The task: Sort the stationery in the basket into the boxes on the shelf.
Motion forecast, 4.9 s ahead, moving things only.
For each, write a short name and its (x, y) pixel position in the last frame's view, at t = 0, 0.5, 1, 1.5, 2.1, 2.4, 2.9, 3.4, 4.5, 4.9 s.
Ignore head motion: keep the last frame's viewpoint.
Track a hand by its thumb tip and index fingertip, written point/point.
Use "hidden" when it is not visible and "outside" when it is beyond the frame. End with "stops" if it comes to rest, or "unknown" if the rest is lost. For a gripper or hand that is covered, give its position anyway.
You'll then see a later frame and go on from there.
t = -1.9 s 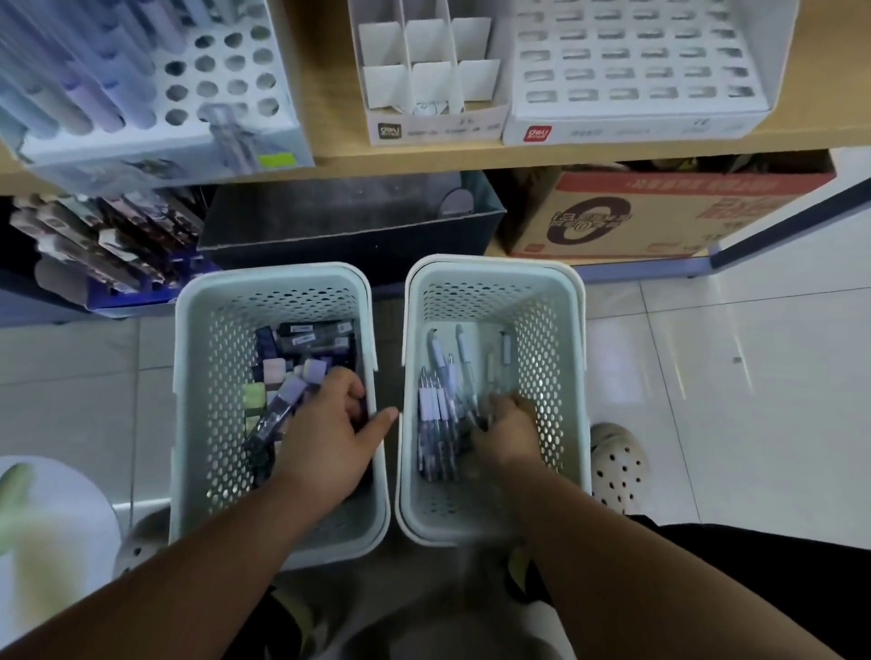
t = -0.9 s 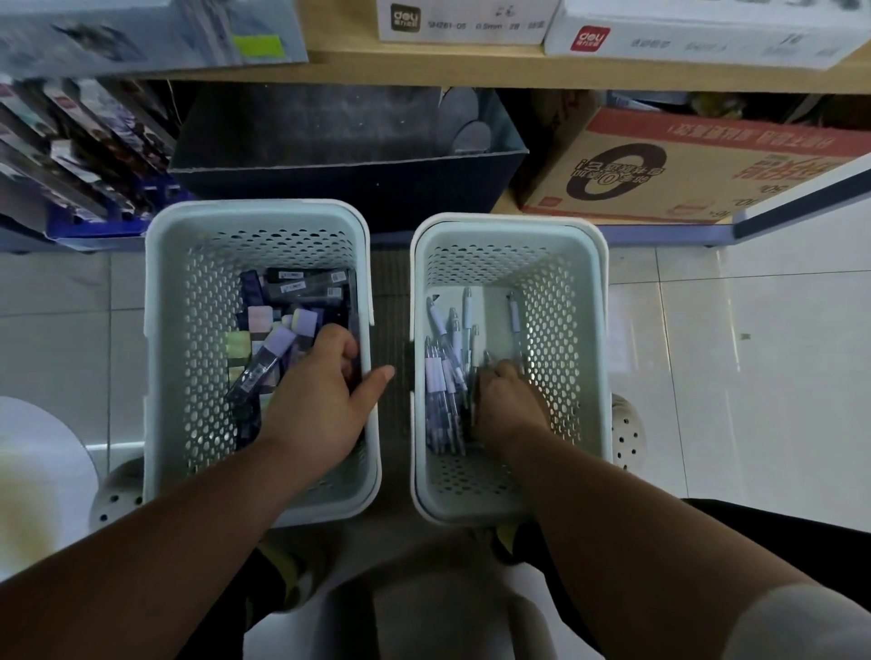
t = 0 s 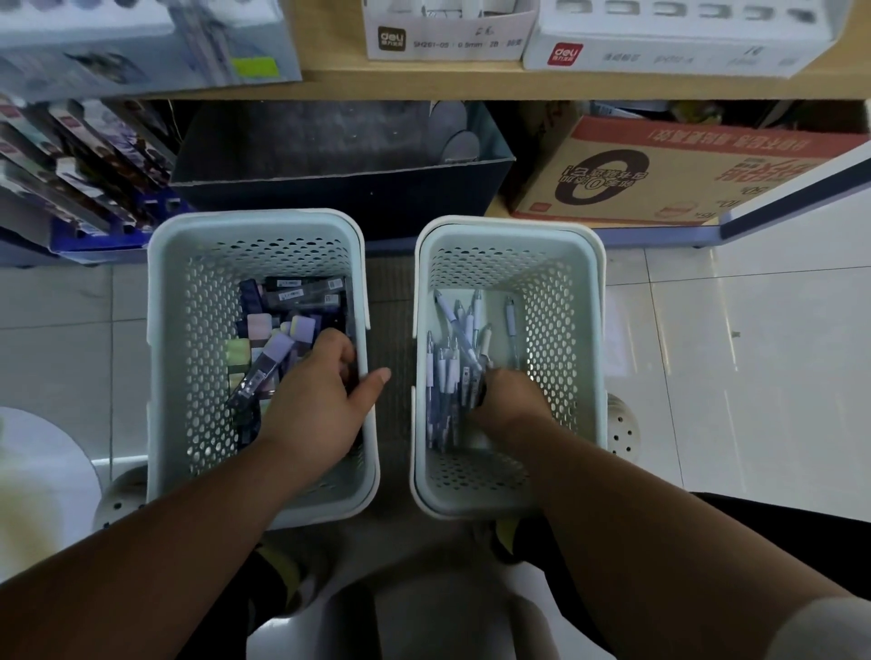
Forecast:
pale green basket of lead cases: (261, 367) (261, 367) (261, 367) (261, 367) (264, 367) (264, 363) (273, 362) (271, 366) (270, 400) (270, 400)
green-capped lead refill case: hidden (496, 369) (338, 339) (318, 399) hidden hidden hidden hidden hidden hidden
bunch of pastel mechanical pencils: (455, 370) (454, 383) (454, 383) (454, 383) (438, 367) (426, 370) (424, 369) (436, 371) (551, 449) hidden
left hand: (384, 371)/(353, 373) (404, 332)/(382, 341) (302, 276)/(315, 274) (285, 343)/(268, 340) (398, 366)/(366, 354) (406, 373)/(372, 357) (403, 375)/(381, 357) (405, 373)/(377, 358) (435, 188)/(439, 231) unknown
right hand: (476, 408)/(482, 404) (474, 370)/(488, 366) (400, 288)/(414, 315) (460, 355)/(484, 357) (413, 374)/(449, 362) (408, 374)/(433, 363) (409, 376)/(419, 362) (417, 380)/(425, 365) (474, 410)/(468, 385) unknown

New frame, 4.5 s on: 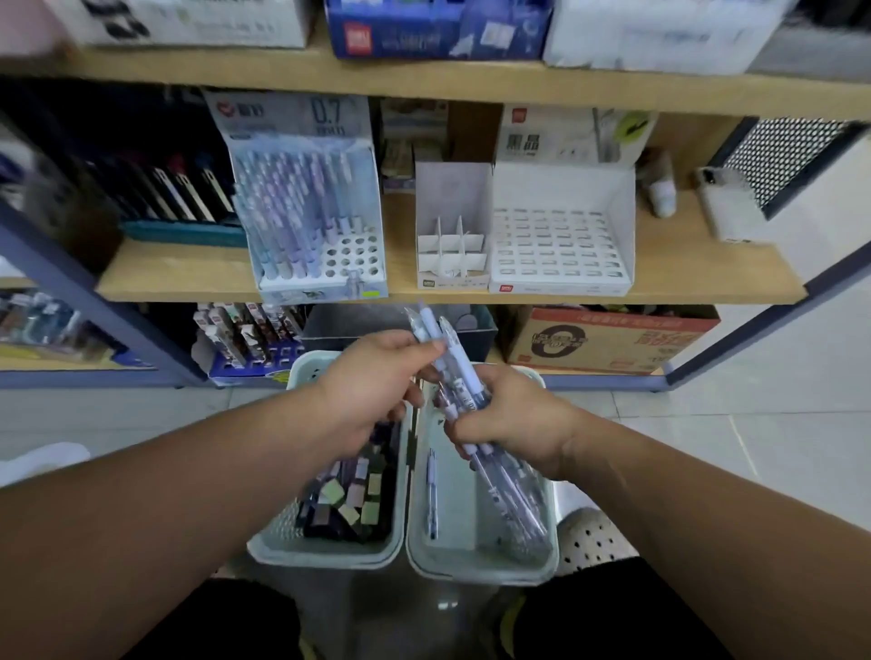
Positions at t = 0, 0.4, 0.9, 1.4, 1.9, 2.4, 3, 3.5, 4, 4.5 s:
bunch of pastel mechanical pencils: (476, 425) (455, 400) (388, 327) (380, 317) (421, 334) (490, 356) (503, 369) (507, 340) (457, 302) (465, 260)
light blue mechanical pencil: hidden hidden hidden hidden hidden (471, 411) (472, 433) (444, 398) (391, 356) (377, 270)
left hand: (441, 341)/(443, 356) (403, 289)/(414, 311) (338, 239)/(353, 255) (340, 250)/(357, 279) (359, 267)/(371, 288) (452, 332)/(454, 334) (484, 349)/(481, 341) (480, 326)/(471, 332) (416, 305)/(432, 341) (328, 279)/(338, 281)
right hand: (456, 434)/(452, 416) (413, 410)/(402, 378) (360, 341)/(343, 297) (366, 333)/(329, 271) (405, 345)/(384, 304) (471, 362)/(457, 336) (476, 366)/(467, 333) (481, 339)/(482, 313) (426, 300)/(438, 283) (441, 244)/(458, 228)

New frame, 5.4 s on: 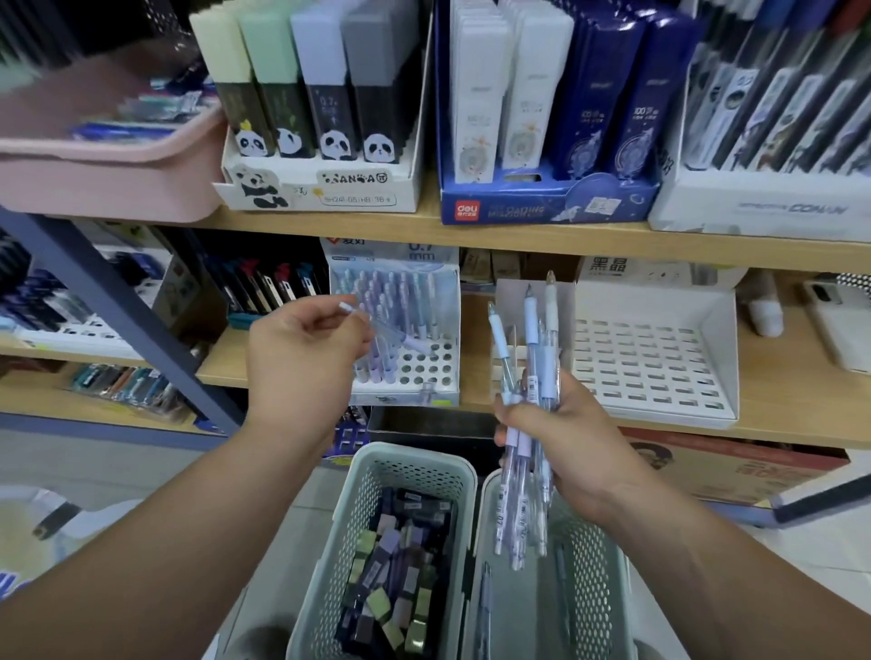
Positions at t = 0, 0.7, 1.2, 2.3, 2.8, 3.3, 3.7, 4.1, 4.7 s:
bunch of pastel mechanical pencils: (528, 419) (550, 429) (546, 433) (508, 468) (512, 461) (538, 427) (521, 429) (510, 437) (535, 422)
light blue mechanical pencil: (385, 328) (443, 315) (448, 313) hidden hidden hidden hidden hidden hidden
pale aqua mechanical pencil: (505, 374) (525, 379) (518, 373) (447, 405) (399, 370) (462, 383) (457, 462) (461, 476) (450, 391)
left hand: (354, 315)/(357, 304) (434, 287)/(435, 290) (459, 288)/(431, 287) (445, 379)/(451, 390) (378, 340)/(393, 346) (431, 381)/(410, 377) (462, 499)/(479, 407) (461, 420)/(468, 416) (441, 350)/(443, 346)
right hand: (494, 405)/(505, 382) (516, 416)/(526, 395) (506, 419)/(518, 394) (464, 463)/(451, 412) (473, 451)/(476, 414) (503, 393)/(519, 374) (473, 403)/(490, 390) (459, 418)/(475, 394) (489, 403)/(509, 387)

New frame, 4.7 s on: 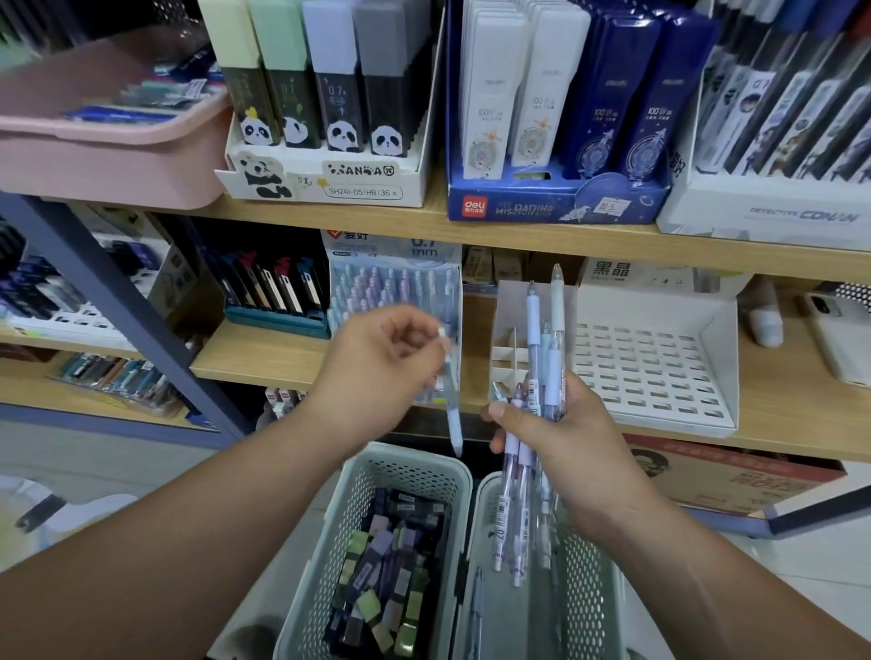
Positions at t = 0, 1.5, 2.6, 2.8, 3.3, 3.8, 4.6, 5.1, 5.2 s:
bunch of pastel mechanical pencils: (535, 425) (540, 431) (545, 416) (545, 418) (556, 412) (544, 424) (551, 436) stops
pale aqua mechanical pencil: (450, 391) (416, 315) hidden hidden hidden hidden hidden hidden hidden
pale aqua mechanical pencil: hidden hidden (463, 397) (439, 370) (466, 423) (485, 450) (423, 301) (413, 316) (415, 320)
left hand: (442, 349)/(444, 345) (411, 304)/(399, 302) (418, 346)/(422, 350) (382, 325)/(384, 328) (396, 432)/(434, 394) (476, 448)/(493, 461) (427, 302)/(423, 305) (419, 303)/(404, 303) (419, 306)/(405, 307)
right hand: (489, 404)/(509, 388) (500, 405)/(513, 387) (504, 406)/(521, 380) (505, 404)/(520, 377) (515, 394)/(537, 369) (507, 409)/(519, 394) (512, 429)/(526, 407) stops

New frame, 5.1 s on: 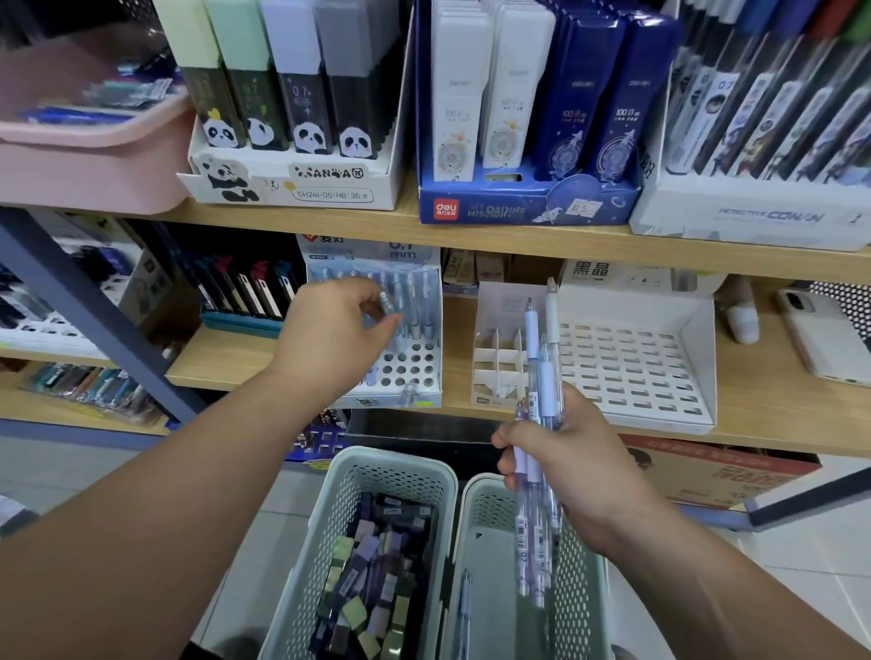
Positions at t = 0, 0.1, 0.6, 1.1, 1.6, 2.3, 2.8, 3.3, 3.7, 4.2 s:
bunch of pastel mechanical pencils: (539, 441) (538, 441) (536, 440) (533, 442) (523, 452) (483, 474) (485, 466) (519, 432) (530, 433) (526, 442)
light blue mechanical pencil: hidden hidden hidden hidden hidden (455, 405) (424, 366) (423, 350) (444, 431) (427, 477)
left hand: (397, 306)/(383, 307) (398, 310)/(384, 310) (387, 313)/(385, 310) (394, 303)/(385, 316) (389, 303)/(380, 308) (454, 363)/(454, 382) (412, 336)/(420, 339) (408, 339)/(379, 319) (433, 450)/(457, 414) (463, 431)/(475, 412)
right hand: (496, 434)/(512, 409) (495, 435)/(510, 410) (492, 434)/(507, 409) (490, 440)/(508, 412) (479, 443)/(491, 418) (430, 443)/(431, 423) (447, 401)/(438, 407) (489, 374)/(493, 384) (492, 380)/(497, 382) (482, 397)/(485, 405)

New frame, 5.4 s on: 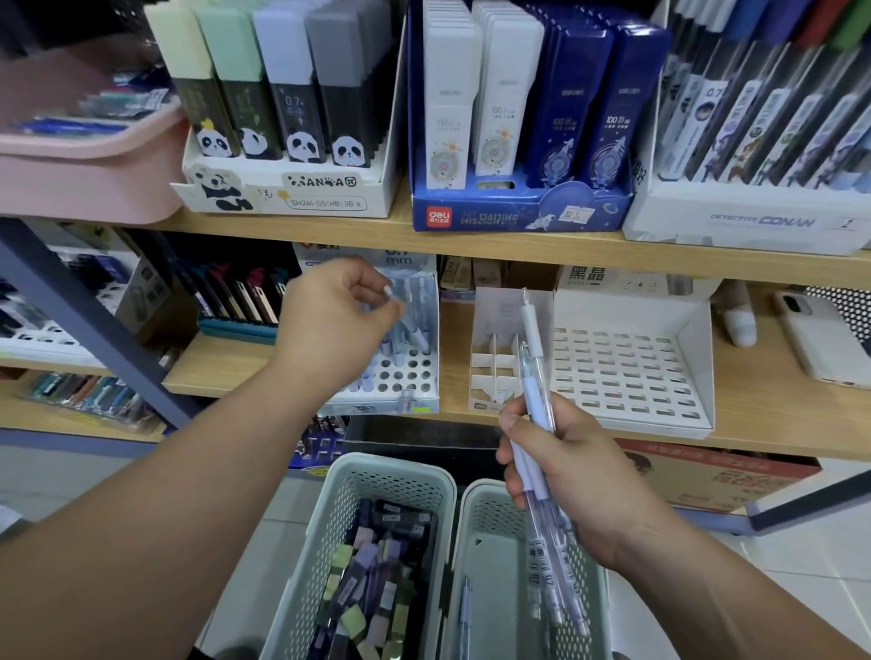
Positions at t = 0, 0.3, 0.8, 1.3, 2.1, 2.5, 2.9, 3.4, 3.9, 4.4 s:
bunch of pastel mechanical pencils: (542, 463) (543, 462) (545, 463) (547, 462) (545, 462) (538, 462) (530, 458) (520, 438) (533, 434) (515, 430)
light blue mechanical pencil: (408, 321) (416, 324) (413, 321) (420, 320) (418, 325) (425, 329) (424, 327) (389, 326) stops
lavender mechanical pencil: hidden hidden hidden hidden hidden hidden hidden (486, 478) (469, 447) (430, 384)
left hand: (402, 300)/(391, 295) (411, 301)/(403, 300) (409, 300)/(403, 298) (419, 303)/(411, 303) (413, 306)/(410, 306) (425, 298)/(420, 285) (421, 302)/(415, 274) (509, 509)/(479, 487) (469, 450)/(476, 454) (404, 376)/(404, 378)
right hand: (501, 413)/(503, 419) (500, 411)/(503, 420) (501, 411)/(501, 418) (504, 409)/(504, 416) (502, 411)/(503, 418) (495, 409)/(495, 415) (486, 400)/(488, 409) (503, 372)/(501, 379) (519, 376)/(515, 380) (486, 380)/(488, 384)

